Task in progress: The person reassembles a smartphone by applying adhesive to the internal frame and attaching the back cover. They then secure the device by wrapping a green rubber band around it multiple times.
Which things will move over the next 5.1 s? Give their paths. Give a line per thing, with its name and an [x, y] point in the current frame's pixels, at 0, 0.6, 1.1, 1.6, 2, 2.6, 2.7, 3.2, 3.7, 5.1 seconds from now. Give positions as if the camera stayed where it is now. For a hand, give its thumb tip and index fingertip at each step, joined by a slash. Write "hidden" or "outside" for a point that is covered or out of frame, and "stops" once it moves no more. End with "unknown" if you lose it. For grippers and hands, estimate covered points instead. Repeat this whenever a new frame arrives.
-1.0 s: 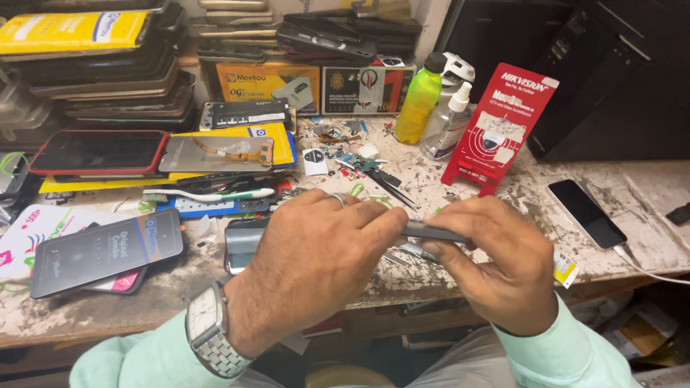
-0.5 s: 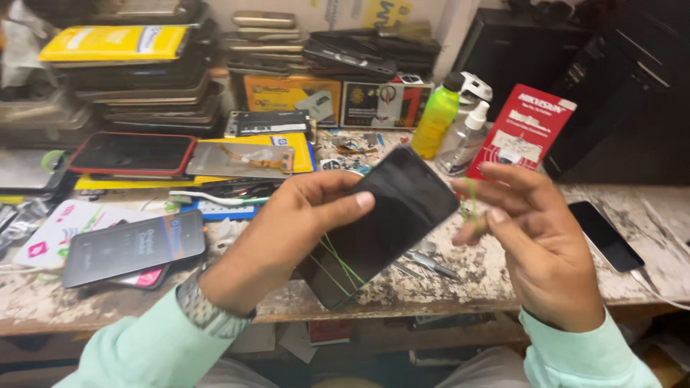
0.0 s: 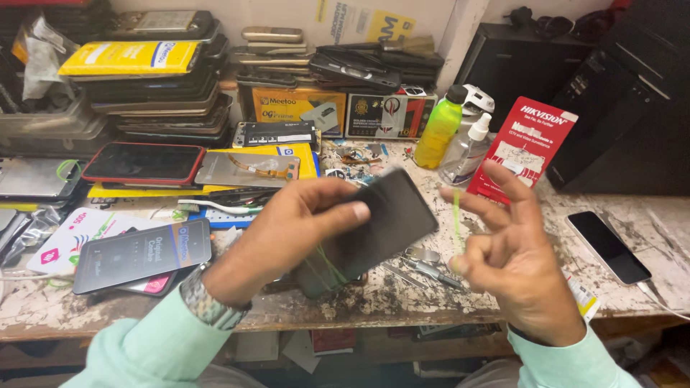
black smartphone: [361, 232] [334, 193] [349, 213] [397, 247] [349, 221] [326, 220] [326, 222] [311, 229] [303, 226] [362, 296]
green rubber band: [457, 221] [355, 168] [385, 196] [423, 250] [379, 193] [317, 174] [314, 179] [290, 188] [276, 187] [363, 269]
green rubber band: [376, 210] [376, 210] [376, 210] [376, 210] [376, 210] [376, 210] [376, 210] [376, 210] hidden [378, 231]
green rubber band: [399, 220] [399, 220] [399, 220] [399, 220] [399, 220] [399, 220] [397, 223] [397, 193] hidden [387, 190]
left hand: [368, 214]/[372, 208] [315, 171]/[328, 155] [358, 206]/[364, 174] [382, 247]/[401, 216] [356, 194]/[364, 185] [305, 201]/[308, 193] [306, 210]/[305, 198] [285, 219]/[283, 201] [273, 218]/[276, 196] [342, 283]/[354, 257]
right hand: [457, 261]/[485, 162] [565, 270]/[545, 263] [442, 311]/[451, 276] [486, 302]/[453, 220] [400, 271]/[405, 236] [421, 236]/[419, 228] [410, 235]/[411, 228] [407, 203]/[409, 198] [378, 205]/[378, 198] [380, 251]/[387, 224]

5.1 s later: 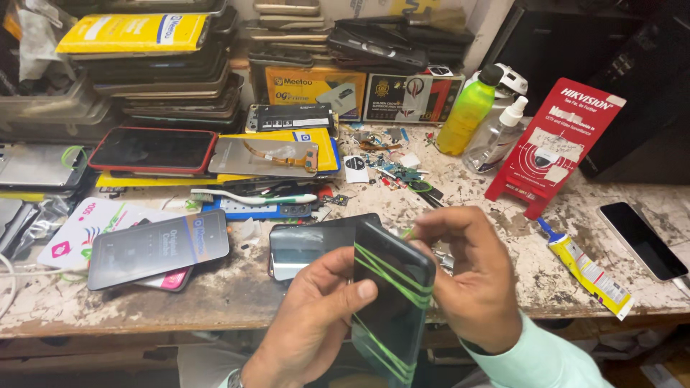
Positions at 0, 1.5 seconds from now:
black smartphone: [390, 304] [402, 286]
green rubber band: [392, 274] [452, 281]
green rubber band: [410, 234] [441, 284]
left hand: [370, 289]/[381, 260] [378, 304]/[380, 275]
right hand: [410, 255]/[419, 226] [451, 305]/[447, 277]

